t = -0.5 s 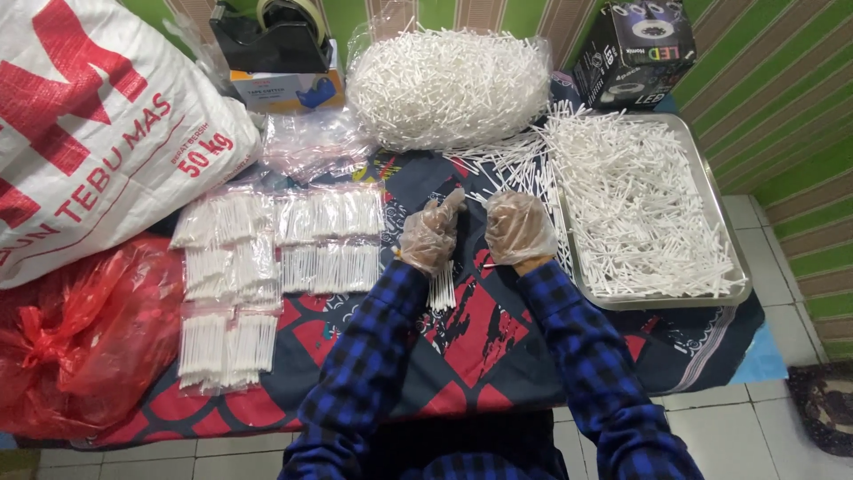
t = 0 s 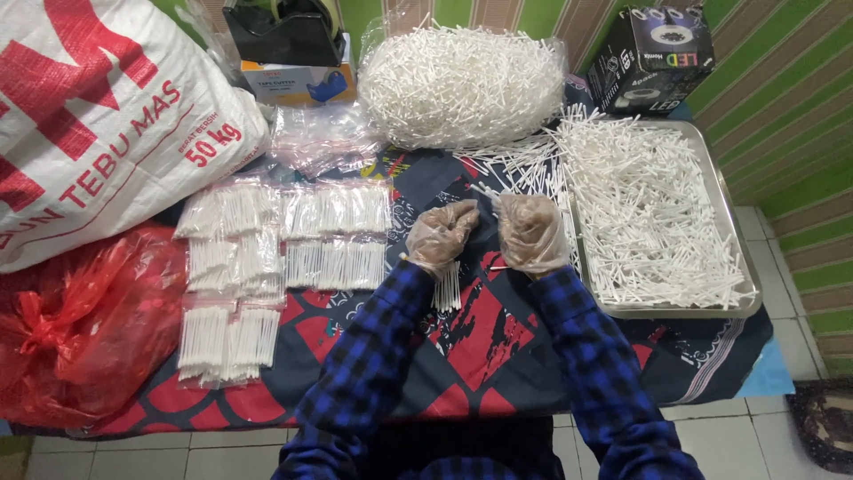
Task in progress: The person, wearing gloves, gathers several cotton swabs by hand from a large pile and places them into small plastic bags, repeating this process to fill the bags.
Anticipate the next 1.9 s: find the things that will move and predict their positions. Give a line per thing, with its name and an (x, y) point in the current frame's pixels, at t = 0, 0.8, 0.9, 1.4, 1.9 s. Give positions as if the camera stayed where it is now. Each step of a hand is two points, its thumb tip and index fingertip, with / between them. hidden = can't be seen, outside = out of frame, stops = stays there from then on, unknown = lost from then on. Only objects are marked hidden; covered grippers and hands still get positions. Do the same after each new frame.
small bunch of white cotton swabs: (490, 195) (454, 209) (464, 217) (481, 221) (460, 201)
single white cotton swab: hidden hidden (473, 241) (474, 260) (474, 260)
left hand: (480, 212)/(480, 206) (470, 205)/(466, 202) (473, 208)/(470, 204) (488, 232)/(489, 226) (469, 203)/(463, 193)
right hand: (503, 217)/(507, 213) (455, 209)/(465, 210) (474, 206)/(478, 207) stops

